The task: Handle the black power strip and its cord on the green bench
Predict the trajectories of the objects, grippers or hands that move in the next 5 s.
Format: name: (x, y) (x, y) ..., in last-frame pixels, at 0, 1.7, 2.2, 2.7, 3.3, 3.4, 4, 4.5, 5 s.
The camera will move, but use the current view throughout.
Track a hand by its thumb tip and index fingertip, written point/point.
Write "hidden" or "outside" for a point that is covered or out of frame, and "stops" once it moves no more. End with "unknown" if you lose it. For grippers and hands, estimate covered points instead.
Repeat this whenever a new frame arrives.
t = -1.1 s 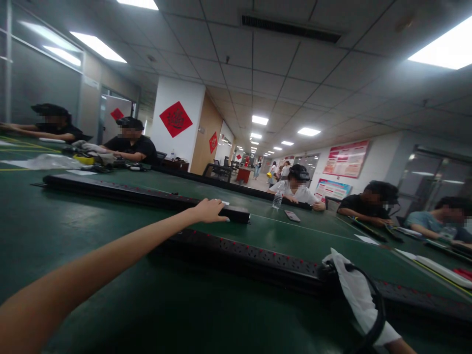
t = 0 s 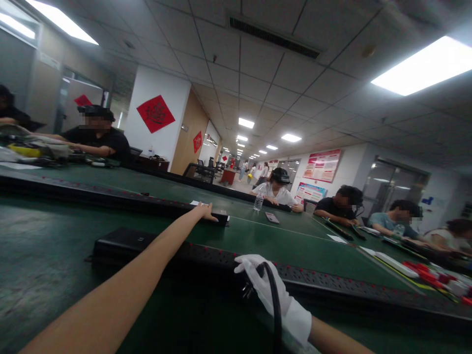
long black power strip: (118, 201) (102, 212) (107, 226) (147, 247) (134, 241) (130, 239) (143, 245) stops
long black power strip: (302, 281) hidden (314, 257) stops
black power cord with plug: (275, 293) hidden (337, 268) (363, 317) (341, 319) (333, 318) (334, 321) (320, 322) (330, 329)
left hand: (219, 220)/(214, 204) (189, 248)/(197, 223) (205, 273)/(205, 247) (285, 302)/(266, 267) (206, 266)/(212, 235) (199, 264)/(203, 239) (225, 277)/(218, 254) stops

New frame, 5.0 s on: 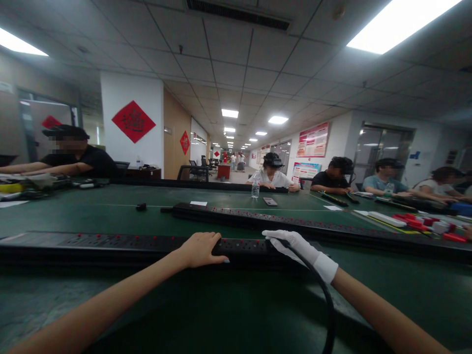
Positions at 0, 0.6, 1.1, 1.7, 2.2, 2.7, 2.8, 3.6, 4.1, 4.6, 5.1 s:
long black power strip: (147, 249) (161, 249) (164, 250) stops
black power cord with plug: (322, 281) (321, 284) (322, 297) (321, 298) stops
left hand: (228, 259)/(221, 242) (280, 261)/(272, 224) (284, 263)/(279, 229) (285, 263)/(279, 230) (285, 263)/(279, 230) (285, 263)/(280, 229) (285, 263)/(280, 229) (284, 263)/(279, 229) (284, 262)/(275, 229) (277, 267)/(272, 244) (261, 257)/(263, 244)
right hand: (275, 241)/(264, 233) (279, 241)/(272, 231) (278, 245)/(274, 238) (277, 246)/(275, 237) (277, 246)/(275, 238) (277, 246)/(275, 238) (278, 246)/(275, 238) (278, 246)/(276, 238) (279, 245)/(275, 238) (280, 245)/(274, 236) (280, 245)/(276, 233)

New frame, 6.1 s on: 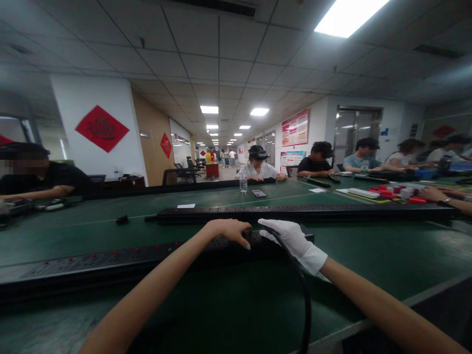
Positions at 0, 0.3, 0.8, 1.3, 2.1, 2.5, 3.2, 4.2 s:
black power cord with plug: (301, 275) (297, 270) (347, 231) (290, 262) (275, 274) (282, 285) stops
left hand: (250, 248)/(253, 228) (248, 247)/(250, 230) (245, 244)/(250, 228) (245, 245)/(253, 232) (245, 243)/(253, 234) (245, 243)/(251, 236) stops
right hand: (265, 234)/(261, 220) (265, 231)/(261, 220) (278, 196)/(274, 190) (246, 226)/(244, 222) (248, 235)/(244, 224) (243, 233)/(243, 228) stops

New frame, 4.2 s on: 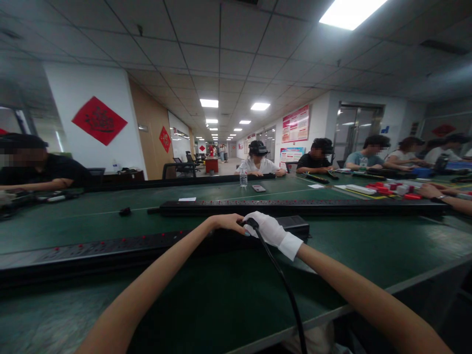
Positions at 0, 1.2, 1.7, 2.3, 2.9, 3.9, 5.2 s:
long black power strip: (147, 248) (148, 247) (146, 247) (153, 247) (161, 247) stops
black power cord with plug: (282, 274) (282, 274) (279, 270) (297, 268) (299, 266) stops
left hand: (247, 235)/(251, 229) (246, 234)/(251, 229) (247, 235)/(251, 227) (251, 239)/(258, 222) (260, 243)/(263, 217) stops
right hand: (247, 227)/(245, 220) (247, 227)/(245, 220) (248, 226)/(247, 220) (265, 225)/(263, 221) (266, 220)/(265, 219) (266, 219)/(265, 218) (265, 216)/(265, 213)

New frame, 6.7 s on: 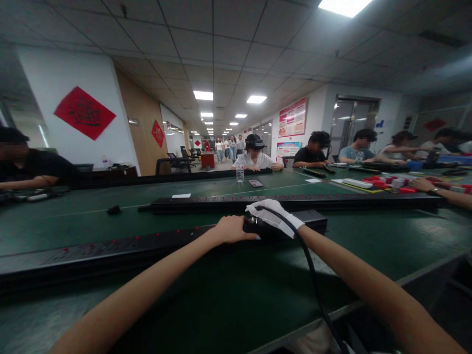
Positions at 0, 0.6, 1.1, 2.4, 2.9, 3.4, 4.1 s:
black power cord with plug: (308, 260) (289, 278) (288, 278) (285, 274) (286, 277) (285, 277) (298, 265)
left hand: (260, 237)/(246, 225) (258, 238)/(251, 226) (258, 238)/(248, 226) (240, 240)/(245, 221) (242, 240)/(242, 223) (243, 240)/(231, 229) (260, 240)/(250, 226)
right hand: (252, 208)/(253, 211) (250, 220)/(251, 218) (249, 223)/(253, 218) (248, 223)/(249, 219) (248, 224)/(248, 218) (250, 224)/(249, 219) (264, 219)/(264, 218)

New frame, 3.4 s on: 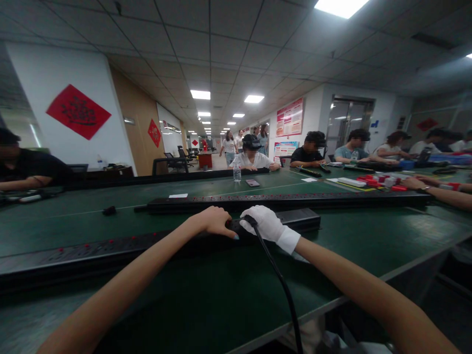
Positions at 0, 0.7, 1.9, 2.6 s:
black power cord with plug: (278, 272) (290, 261) stops
left hand: (238, 238)/(227, 227) (254, 238)/(245, 224) (254, 238)/(250, 221) (254, 238)/(251, 220)
right hand: (244, 222)/(244, 217) (258, 217)/(258, 216) stops

